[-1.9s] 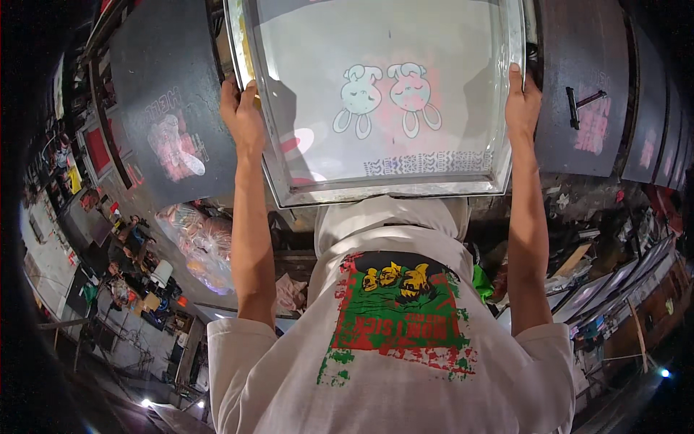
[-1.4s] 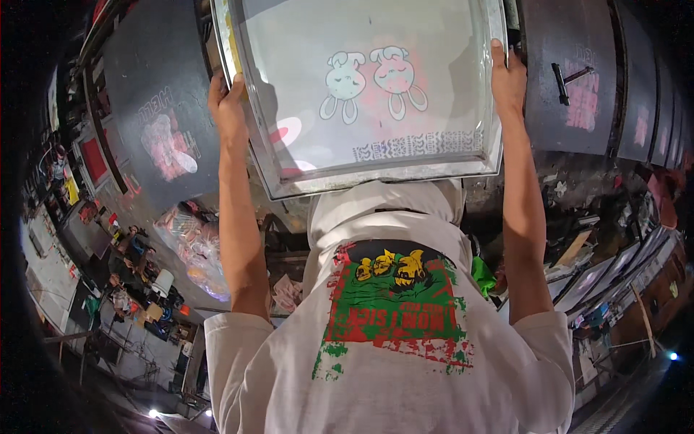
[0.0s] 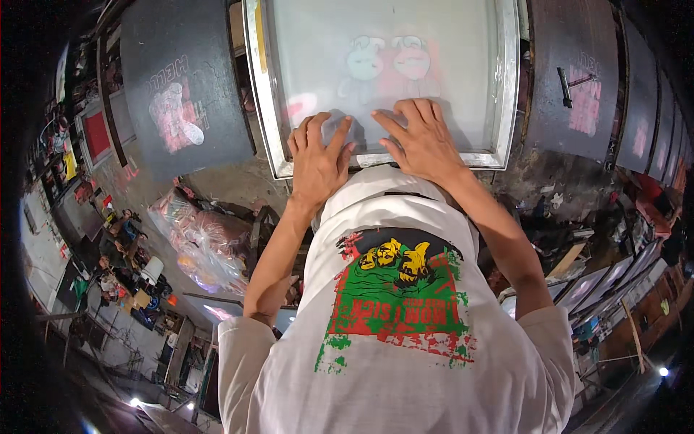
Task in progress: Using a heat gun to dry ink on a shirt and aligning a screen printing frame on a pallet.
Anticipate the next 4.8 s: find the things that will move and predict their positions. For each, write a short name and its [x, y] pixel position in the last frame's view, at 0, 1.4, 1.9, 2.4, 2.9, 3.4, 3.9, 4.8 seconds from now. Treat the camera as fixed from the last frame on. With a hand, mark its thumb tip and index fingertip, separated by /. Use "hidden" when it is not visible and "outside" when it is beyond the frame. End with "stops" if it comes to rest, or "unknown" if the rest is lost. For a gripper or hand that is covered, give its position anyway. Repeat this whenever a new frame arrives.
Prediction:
aluminium screen printing frame with bunny and LOVE designs: [384, 22] [383, 19] [385, 13] [385, 16] [383, 17] [385, 9] stops
left hand: [348, 146]/[351, 119] [272, 124]/[268, 113] [271, 117]/[272, 124] [274, 118]/[262, 116] [271, 111]/[259, 108] [271, 109]/[267, 108] [269, 111]/[261, 107] [270, 97]/[274, 95]
right hand: [389, 141]/[380, 115] [502, 104]/[503, 97] [505, 100]/[504, 100] [502, 102]/[503, 101] [503, 94]/[503, 95] stops

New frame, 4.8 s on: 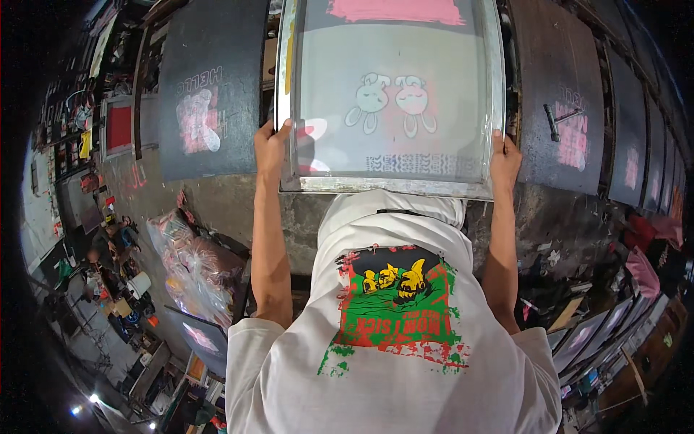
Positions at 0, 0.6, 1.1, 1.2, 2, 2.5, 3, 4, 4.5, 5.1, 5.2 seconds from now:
left hand: [287, 122]/[290, 122] [286, 85]/[289, 86] [289, 73]/[290, 67] [288, 74]/[289, 68] [290, 74]/[289, 68] [285, 74]/[279, 67] [354, 135]/[354, 113] [349, 155]/[352, 133] [347, 154]/[350, 134] [323, 139]/[322, 119] [296, 121]/[283, 103]
right hand: [496, 130]/[494, 132] [494, 98]/[495, 100] [498, 82]/[493, 85] [499, 82]/[492, 84] [500, 84]/[490, 86] [496, 80]/[502, 79] [429, 128]/[433, 103] [427, 116]/[430, 93] [428, 116]/[430, 94] [447, 114]/[451, 94] [471, 106]/[481, 91]

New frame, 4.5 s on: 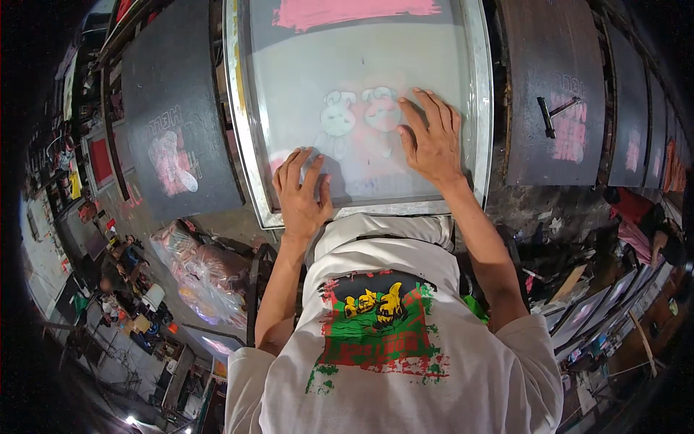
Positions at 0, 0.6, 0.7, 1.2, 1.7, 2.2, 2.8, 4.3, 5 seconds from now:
aluminium screen printing frame with bunny and LOVE designs: [358, 59] [358, 59] [358, 59] [358, 59] [361, 51] [358, 46] stops
metal T-handle socket wrench: [553, 114] [553, 114] [553, 114] [553, 114] [553, 114] [554, 111] outside outside hidden
left hand: [323, 179]/[322, 159] [296, 167]/[290, 149] [264, 153]/[247, 138] [250, 121]/[250, 114] [252, 118]/[250, 108] [252, 120]/[234, 95] [366, 115]/[349, 101] [372, 115]/[353, 105] [373, 115]/[353, 107]
right hand: [404, 127]/[405, 102] [425, 123]/[429, 100] [452, 111]/[463, 93] [483, 85]/[490, 83] [483, 82]/[488, 81] [553, 128]/[561, 113] outside outside outside

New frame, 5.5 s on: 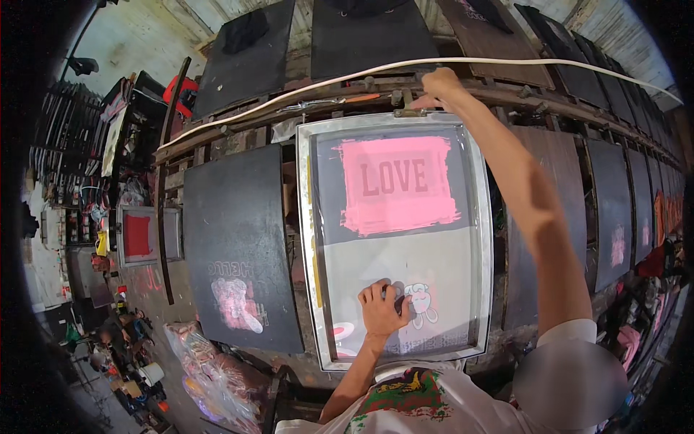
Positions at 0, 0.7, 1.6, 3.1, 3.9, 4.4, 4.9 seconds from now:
metal T-handle socket wrench: [434, 85] [412, 89] [417, 88] [418, 86] [427, 87] [427, 92] [441, 86]
left hand: [409, 297]/[395, 291] [408, 298]/[395, 292] [399, 117]/[393, 113] stops
right hand: [427, 84]/[426, 87] [419, 90]/[421, 90] [413, 92]/[417, 91] [413, 101]/[415, 96] [418, 101]/[425, 104] [413, 98]/[416, 102] [444, 101]/[431, 92]

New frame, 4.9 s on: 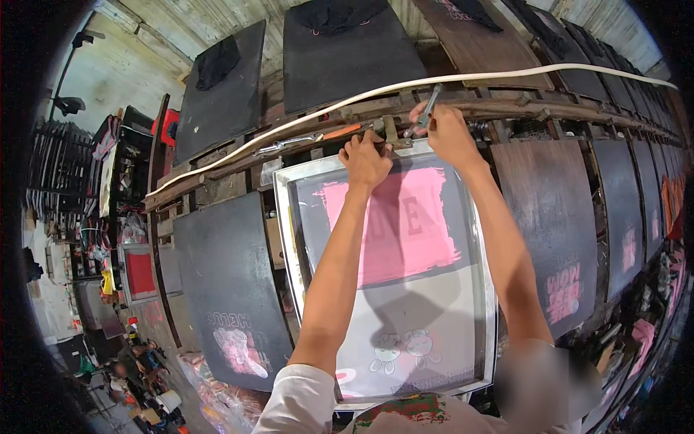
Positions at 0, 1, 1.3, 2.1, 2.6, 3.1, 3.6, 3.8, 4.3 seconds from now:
metal T-handle socket wrench: [428, 109] [409, 114] [390, 113] [379, 119] [377, 118] [382, 122] [378, 115] stops
right hand: [433, 126]/[418, 117] [405, 122]/[412, 129] [386, 124]/[391, 127] [374, 130]/[378, 130] [375, 131]/[380, 128] [370, 118]/[379, 106] [383, 108]/[381, 108] [381, 111]/[387, 108] [384, 117]/[388, 109]

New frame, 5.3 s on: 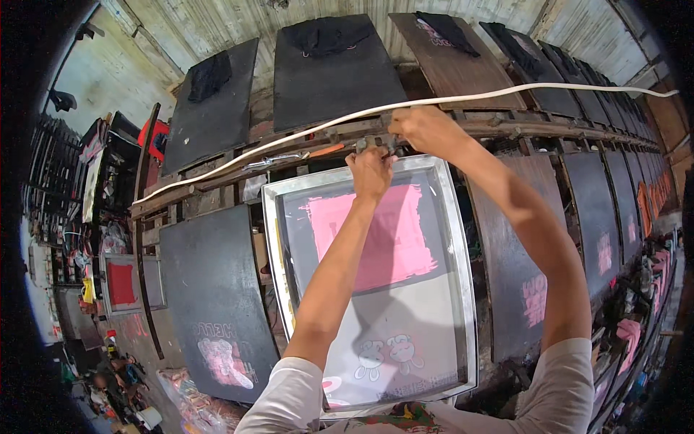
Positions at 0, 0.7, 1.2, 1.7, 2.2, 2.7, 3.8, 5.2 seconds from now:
aluminium screen printing frame with bunny and LOVE designs: [375, 285] [375, 285] [375, 285] [375, 285] [378, 291] [374, 284] [378, 292] [378, 302]
metal T-handle socket wrench: [399, 130] [390, 138] [388, 135] [384, 134] [408, 143] [522, 270] stops
left hand: [392, 158]/[387, 159] [391, 159]/[388, 157] [396, 160]/[390, 157] [374, 227]/[363, 205] [315, 371]/[293, 360] [313, 381]/[299, 370] [303, 346]/[296, 341] [293, 367]/[274, 355]
right hand: [403, 133]/[399, 131] [385, 130]/[391, 130] [394, 152]/[399, 144] [387, 139]/[386, 134] [405, 158]/[408, 156] [515, 285]/[524, 275] [473, 318]/[474, 305] [480, 326]/[486, 311]

